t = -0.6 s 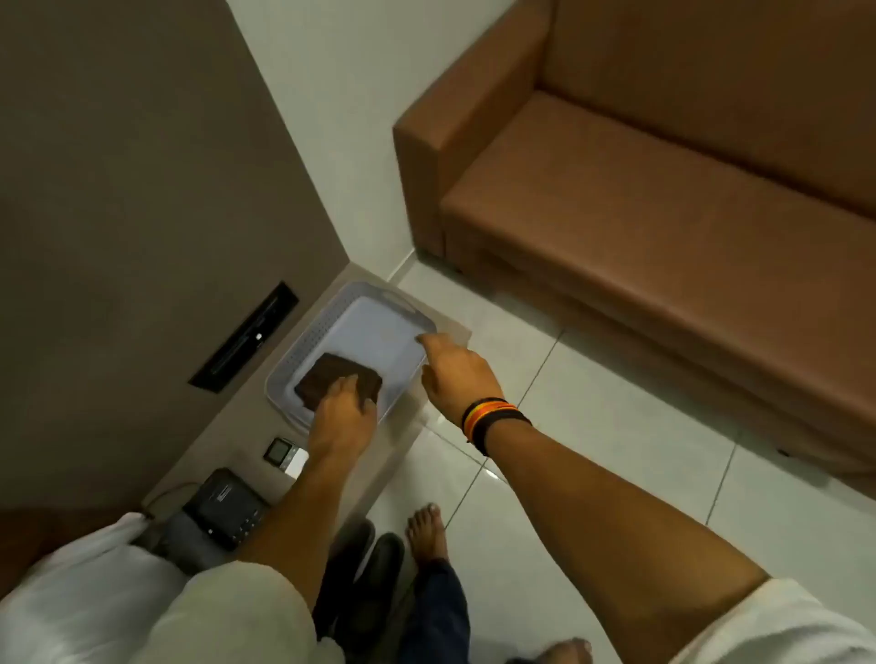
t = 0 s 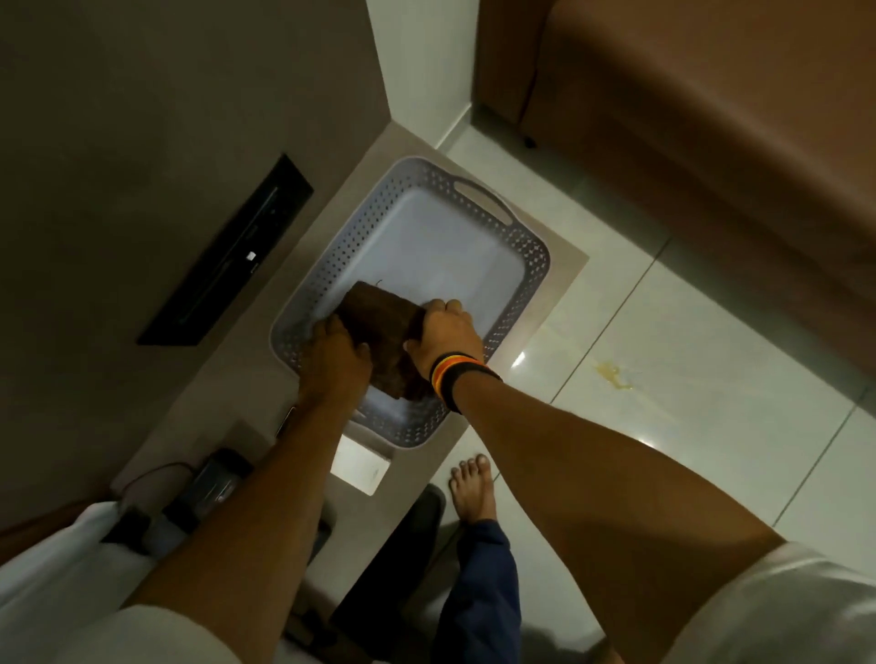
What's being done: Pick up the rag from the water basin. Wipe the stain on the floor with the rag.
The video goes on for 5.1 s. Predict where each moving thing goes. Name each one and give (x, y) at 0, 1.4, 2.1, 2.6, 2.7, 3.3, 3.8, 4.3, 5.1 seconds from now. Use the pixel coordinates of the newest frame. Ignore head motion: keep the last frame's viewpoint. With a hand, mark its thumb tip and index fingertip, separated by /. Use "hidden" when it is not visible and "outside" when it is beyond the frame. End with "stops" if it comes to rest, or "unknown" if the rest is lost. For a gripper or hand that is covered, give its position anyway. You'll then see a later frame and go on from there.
dark brown rag: (386, 338) (641, 435) (655, 375) (673, 358) (646, 345) (628, 384) (611, 388) (640, 403) (621, 375)
left hand: (364, 344)/(337, 320) (625, 424)/(613, 413) (571, 449)/(567, 372) (573, 449)/(567, 374) (572, 449)/(566, 374) (575, 448)/(559, 372) (571, 445)/(559, 369) (571, 446)/(557, 370) (565, 440)/(561, 368)
right hand: (412, 342)/(431, 314) (654, 435)/(662, 418) (621, 371)/(642, 353) (643, 349)/(665, 336) (616, 344)/(634, 324) (602, 395)/(608, 369) (587, 407)/(586, 379) (654, 390)/(670, 380) (598, 386)/(595, 355)

